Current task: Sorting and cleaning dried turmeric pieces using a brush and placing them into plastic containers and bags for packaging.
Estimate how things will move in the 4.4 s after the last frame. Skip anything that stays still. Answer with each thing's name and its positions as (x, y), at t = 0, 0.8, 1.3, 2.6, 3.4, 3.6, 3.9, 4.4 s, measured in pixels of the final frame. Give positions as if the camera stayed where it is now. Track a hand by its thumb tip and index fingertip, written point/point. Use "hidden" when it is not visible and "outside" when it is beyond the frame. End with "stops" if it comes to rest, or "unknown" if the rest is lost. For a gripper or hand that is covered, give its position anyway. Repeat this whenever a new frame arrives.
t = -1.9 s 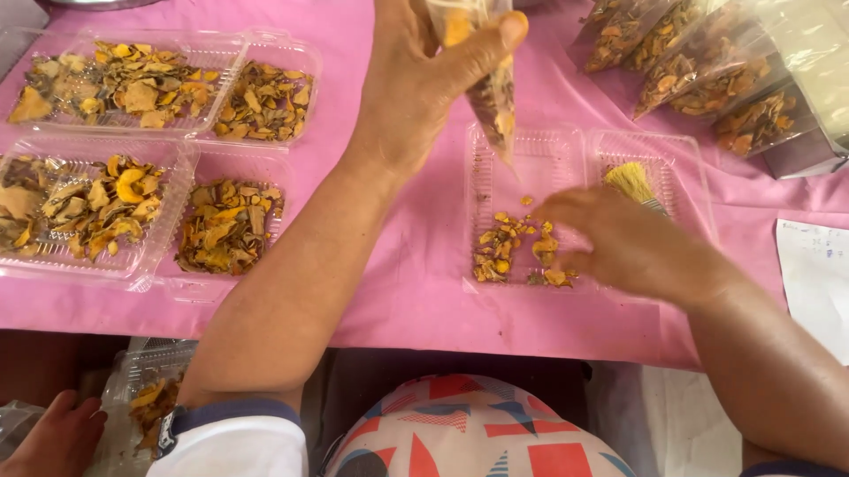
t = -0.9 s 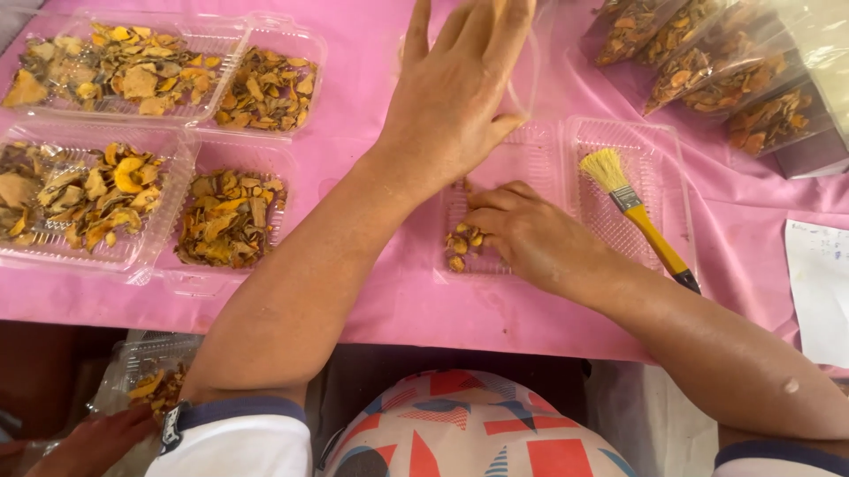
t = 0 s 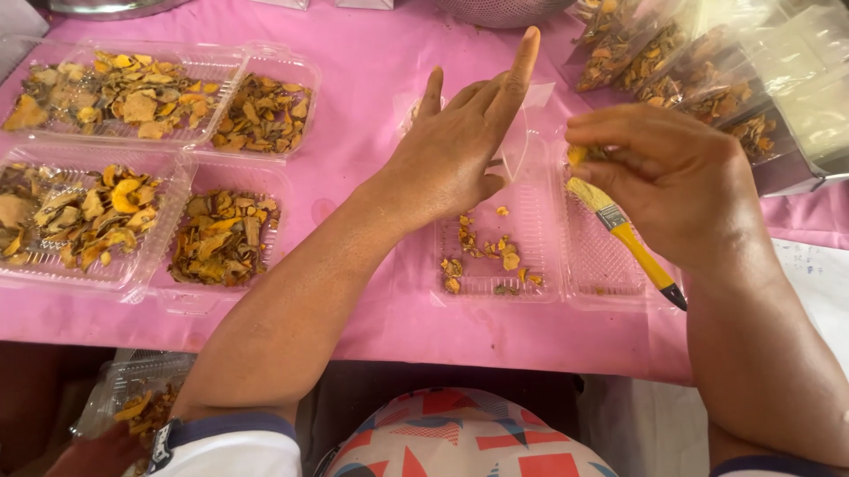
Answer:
clear zip bag of turmeric: (520, 133) (522, 117) (476, 87) (491, 99) (493, 87) stops
small dried turmeric pieces: (578, 154) (502, 260) (502, 260) (502, 260) (463, 238) (465, 234) (467, 236) (453, 238)
left hand: (485, 173)/(527, 42) (528, 173)/(520, 10) (532, 71)/(492, 104) (547, 105)/(473, 144) (540, 105)/(482, 108) (541, 99)/(468, 117) (540, 101)/(474, 110) (535, 94)/(458, 115)
right hand: (571, 166)/(573, 134) (617, 78)/(603, 89) (545, 270)/(527, 263) (519, 279)/(455, 250) (470, 268)/(443, 194) (470, 271)/(451, 191) (469, 272)/(438, 184) (464, 274)/(435, 239)

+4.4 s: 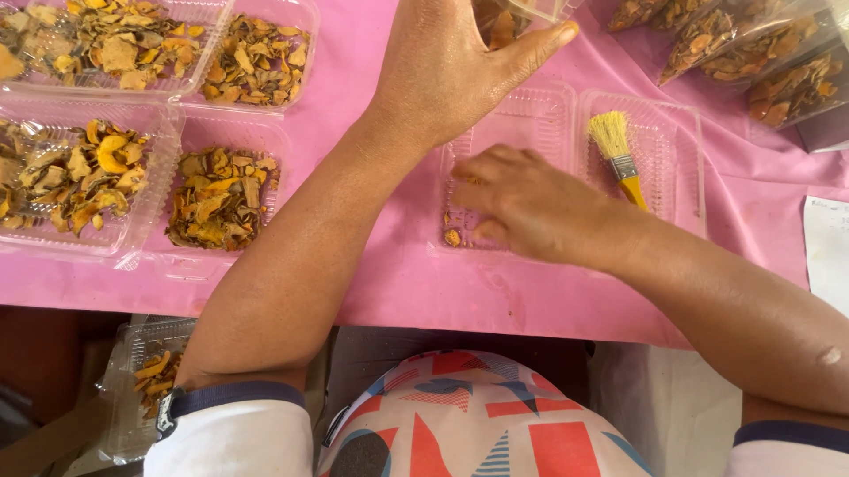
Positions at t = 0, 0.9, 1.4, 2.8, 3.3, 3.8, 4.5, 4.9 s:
clear zip bag of turmeric: (512, 20) (542, 31) (546, 34) (549, 35) (547, 25) (537, 38) (524, 51) (507, 30)
small dried turmeric pieces: (467, 199) (475, 197) (475, 193) (518, 228) (518, 228) (518, 228) (494, 209) (491, 198)
left hand: (568, 27)/(476, 54) (552, 65)/(516, 25) (543, 70)/outside (539, 92)/outside (581, 76)/outside (597, 55)/outside (595, 30)/(512, 67) (582, 7)/(503, 57)
right hand: (479, 238)/(448, 200) (463, 246)/(450, 243) (493, 237)/(455, 196) outside outside (683, 40)/(674, 59) (523, 241)/(508, 240) (520, 219)/(471, 172)

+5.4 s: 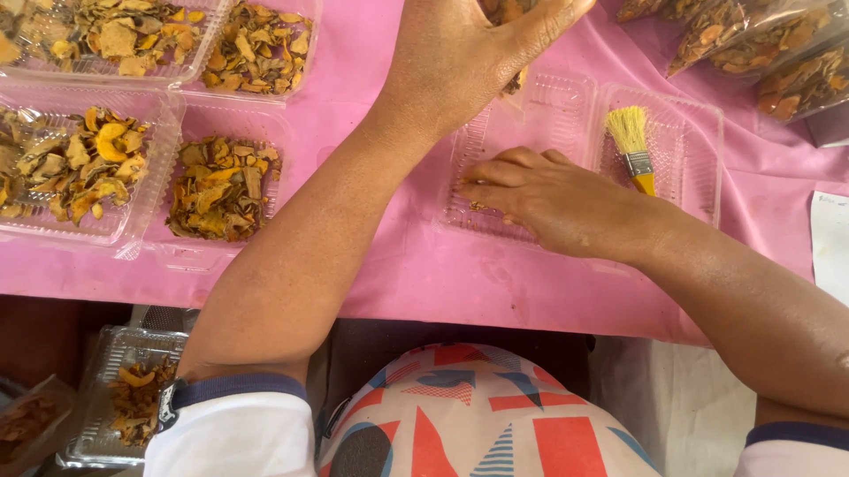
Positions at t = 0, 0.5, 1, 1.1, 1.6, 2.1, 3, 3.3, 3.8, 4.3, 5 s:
clear zip bag of turmeric: (511, 16) (511, 16) (515, 15) (516, 14) (520, 16) (524, 18) outside outside (572, 11) (561, 3) (546, 8)
small dried turmeric pieces: (480, 200) (489, 199) (496, 205) (495, 206) (502, 205) (500, 193) (545, 171) outside hidden hidden hidden
left hand: outside/(506, 62) outside/(508, 65) (592, 0)/(507, 66) (593, 1)/(504, 67) (593, 7)/(505, 49) (596, 13)/(510, 49) (594, 36)/(540, 6) (589, 48)/outside (590, 74)/outside (612, 41)/outside (607, 25)/(518, 33)
right hand: (531, 203)/(466, 195) (511, 213)/(468, 205) (504, 216)/(476, 191) (505, 212)/(479, 195) (507, 215)/(478, 187) (572, 214)/(476, 200) (545, 185)/(531, 188) outside outside outside (536, 234)/(493, 239)

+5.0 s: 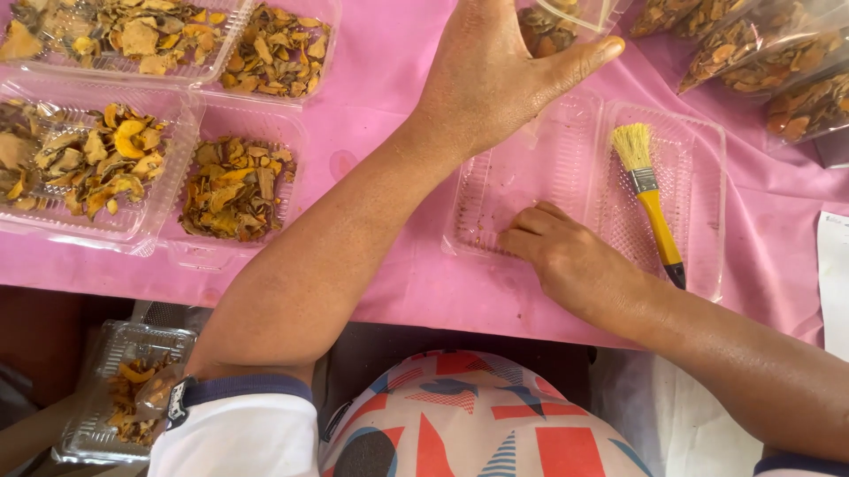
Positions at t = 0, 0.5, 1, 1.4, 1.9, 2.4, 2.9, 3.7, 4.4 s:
clear zip bag of turmeric: (560, 27) outside (578, 7) (572, 24) (638, 26) (699, 2) (652, 71) (633, 104) (636, 100)
left hand: (619, 45)/(531, 49) (614, 48)/outside (608, 70)/outside (625, 65)/outside (614, 35)/outside (613, 43)/(634, 5) (601, 73)/(625, 49) (615, 70)/(649, 45) (649, 53)/(657, 36)
right hand: (540, 244)/(497, 248) (540, 237)/(532, 245) outside (579, 36)/(604, 7) outside outside (698, 96)/(645, 62) (721, 93)/(645, 131) (752, 38)/(740, 34)

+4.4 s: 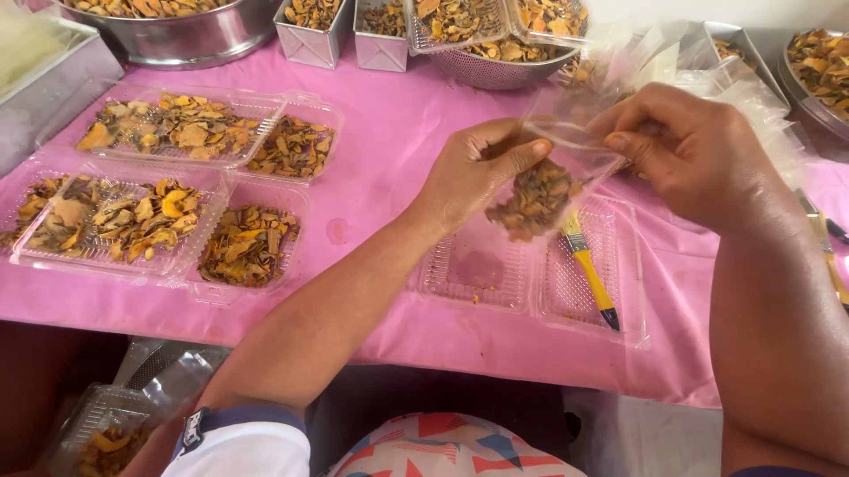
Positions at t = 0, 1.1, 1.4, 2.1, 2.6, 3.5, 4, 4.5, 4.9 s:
clear zip bag of turmeric: (547, 179) (586, 138) (577, 136) (581, 124) (588, 122) (591, 101) (621, 125) (669, 92) (593, 94)
left hand: (543, 148)/(553, 140) (573, 130)/(571, 115) (578, 129)/(579, 125) (567, 117)/(567, 126) (550, 109)/(562, 106) (520, 133)/(507, 123) (553, 165)/(540, 178) (551, 169)/(557, 181) (540, 322)/(544, 299)
right hand: (612, 142)/(603, 139) (581, 134)/(588, 115) (588, 141)/(588, 113) (606, 133)/(600, 112) (611, 123)/(591, 117) (687, 86)/(674, 64) (697, 87)/(653, 99) (763, 54)/(728, 81) (643, 53)/(631, 67)

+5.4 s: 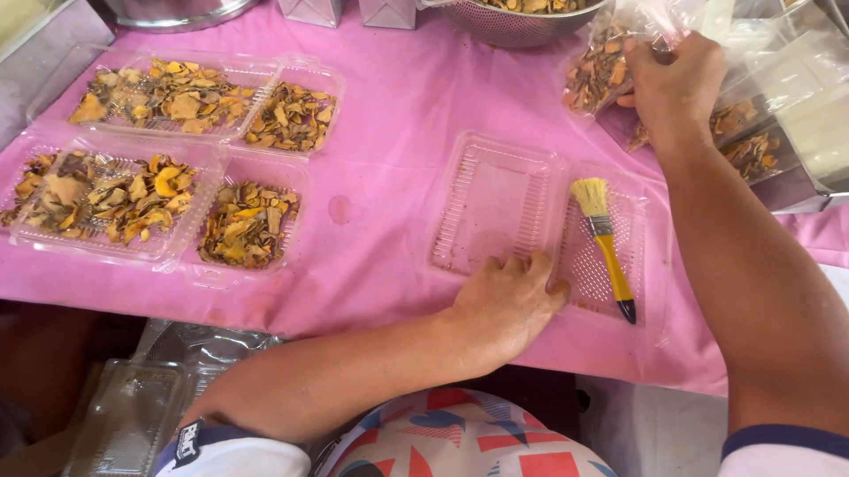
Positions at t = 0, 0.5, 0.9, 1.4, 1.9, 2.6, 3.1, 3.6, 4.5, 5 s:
clear plastic clamshell container: (554, 228) (539, 228) (543, 223) (530, 224) (530, 228) (543, 212) (408, 120) (68, 47) (187, 81) (195, 82)
yellow-handled brush: (606, 246) (606, 246) (606, 246) (585, 241) (601, 215) (731, 141) (484, 157) (247, 158) (529, 178) (631, 257)
clear clamshell container of turmeric slices: (159, 146) (159, 146) (159, 146) (159, 146) (159, 146) (159, 146) (165, 142) (171, 138) (429, 176) (526, 220)
left hand: (522, 309)/(551, 288) (504, 309)/(529, 293) (509, 307)/(542, 274) (535, 311)/(563, 279) (532, 293)/(547, 298) (514, 274)/(532, 299) (253, 222)/(311, 208) outside (112, 137)/(173, 98) (205, 159)/(238, 130)
right hand: (624, 40)/(647, 60) (613, 61)/(640, 64) (606, 145)/(629, 129) (577, 241)/(563, 191) (604, 222)/(588, 174) (725, 141)/(733, 100) (476, 160)/(485, 162) (202, 164)/(249, 110) (509, 181)/(517, 174) (603, 253)/(618, 252)

